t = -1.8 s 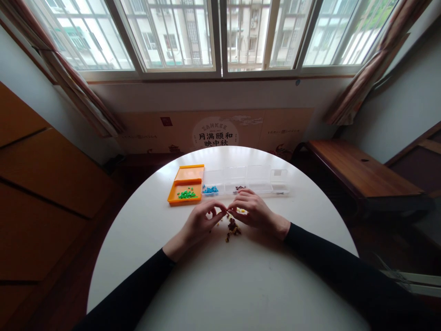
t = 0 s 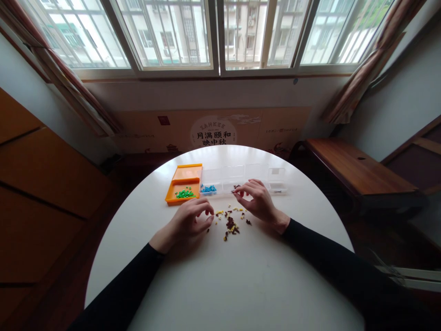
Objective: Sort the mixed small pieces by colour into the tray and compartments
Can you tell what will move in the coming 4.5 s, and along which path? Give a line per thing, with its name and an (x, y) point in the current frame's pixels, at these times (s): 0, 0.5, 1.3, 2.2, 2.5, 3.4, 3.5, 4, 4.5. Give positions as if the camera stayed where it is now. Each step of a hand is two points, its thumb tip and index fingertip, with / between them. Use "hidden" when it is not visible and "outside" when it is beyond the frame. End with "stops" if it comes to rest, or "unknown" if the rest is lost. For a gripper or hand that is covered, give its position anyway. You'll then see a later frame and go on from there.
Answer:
small dark brown piece: (233, 192) (241, 187) hidden hidden hidden hidden hidden hidden hidden
small dark brown piece: hidden hidden (215, 215) (226, 212) (225, 212) (228, 207) (229, 206) (230, 202) (241, 184)
left hand: (210, 217)/(211, 218) (210, 229)/(211, 225) (214, 215)/(213, 217) (225, 214)/(225, 212) (225, 212)/(224, 212) (221, 217)/(220, 212) (218, 217)/(218, 213) (217, 222)/(218, 217) (214, 216)/(216, 217)
right hand: (236, 193)/(236, 196) (241, 187)/(242, 191) (239, 195)/(241, 203) (228, 212)/(228, 213) (228, 212)/(228, 212) (231, 208)/(231, 209) (232, 206)/(232, 207) (232, 202)/(233, 204) (243, 185)/(243, 185)

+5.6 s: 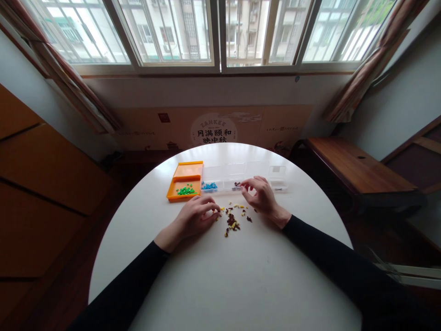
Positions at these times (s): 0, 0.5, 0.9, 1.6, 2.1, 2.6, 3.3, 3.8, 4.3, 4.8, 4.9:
left hand: (216, 212)/(219, 212) (217, 210)/(218, 212) (217, 211)/(218, 212) (222, 205)/(221, 205) (226, 208)/(226, 207) stops
right hand: (243, 188)/(241, 188) (243, 188)/(240, 189) (241, 190)/(239, 191) (229, 210)/(229, 208) stops

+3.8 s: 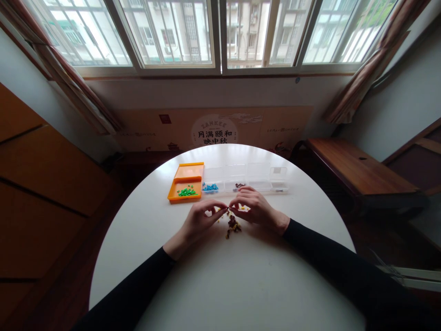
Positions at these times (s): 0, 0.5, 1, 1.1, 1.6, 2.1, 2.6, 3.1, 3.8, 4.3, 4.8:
small dark brown piece: (228, 208) (228, 208) (228, 208) (228, 208) (244, 184) hidden hidden hidden hidden hidden hidden
left hand: (226, 210)/(226, 209) (227, 210)/(226, 209) (226, 210)/(227, 209) (226, 210)/(226, 209) (224, 210)/(225, 210) (228, 220)/(231, 221) (230, 222)/(232, 220) (226, 214)/(226, 215) (225, 205)/(225, 207) (225, 209)/(225, 208) (225, 209)/(225, 207)
right hand: (231, 209)/(232, 210) (232, 209)/(232, 210) (232, 208)/(232, 210) (232, 209)/(232, 210) (244, 184)/(245, 186) (238, 195)/(241, 200) (237, 200)/(240, 205) (236, 201)/(240, 205) (230, 209)/(231, 208) stops

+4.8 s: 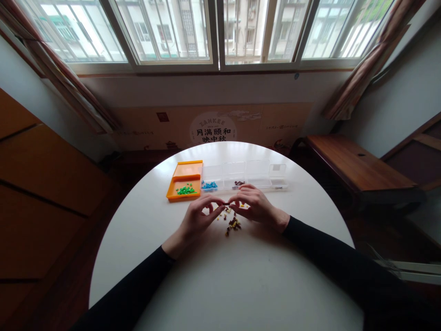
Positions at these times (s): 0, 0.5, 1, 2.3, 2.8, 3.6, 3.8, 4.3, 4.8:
small dark brown piece: (227, 203) (227, 200) (243, 182) hidden hidden hidden hidden hidden hidden
small dark brown piece: hidden hidden hidden (225, 207) (226, 209) (231, 198) (237, 185) hidden hidden
right hand: (231, 206)/(230, 206) (232, 203)/(231, 202) (244, 183)/(244, 182) (231, 208)/(229, 209) (229, 209)/(229, 210) (233, 199)/(233, 199) (240, 187)/(239, 188) (241, 188)/(240, 190) (240, 190)/(239, 192)

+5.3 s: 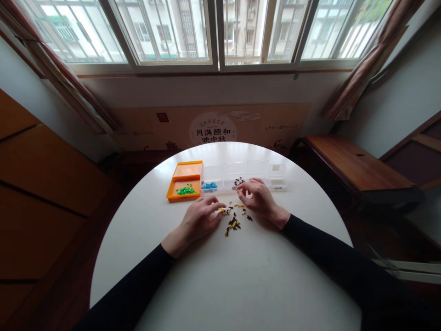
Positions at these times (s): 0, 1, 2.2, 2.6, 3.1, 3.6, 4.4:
small dark brown piece: hidden (223, 205) (231, 197) (232, 194) (233, 193) (242, 181) hidden
right hand: (239, 192)/(238, 193) (233, 204)/(232, 206) (234, 199)/(232, 199) (235, 196)/(234, 196) (235, 196)/(234, 196) (243, 182)/(243, 183) (239, 189)/(240, 192)

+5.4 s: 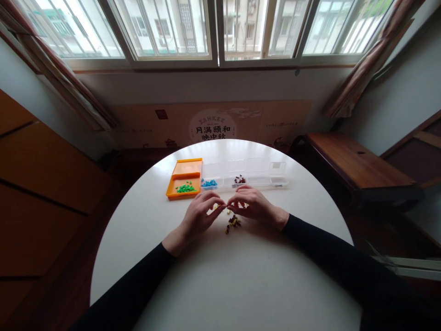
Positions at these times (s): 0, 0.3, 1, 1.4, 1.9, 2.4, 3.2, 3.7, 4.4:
small dark brown piece: (226, 205) (226, 206) (226, 205) (226, 205) (227, 202) (242, 180) hidden hidden hidden
small dark brown piece: (257, 206) (257, 206) (257, 206) (257, 206) (257, 206) (257, 206) (257, 206) (257, 206) (245, 198)
left hand: (224, 206)/(223, 207) (224, 207)/(224, 207) (223, 206)/(224, 206) (223, 206)/(223, 206) (224, 206)/(224, 203) (224, 207)/(224, 204) (232, 212)/(232, 213) (233, 210)/(233, 209) (233, 207)/(233, 204)
right hand: (229, 207)/(230, 208) (229, 208)/(230, 208) (230, 206)/(231, 207) (230, 207)/(231, 207) (231, 204)/(231, 204) (242, 181)/(245, 184) (249, 204)/(247, 206) (263, 202)/(254, 199) (248, 198)/(248, 200)

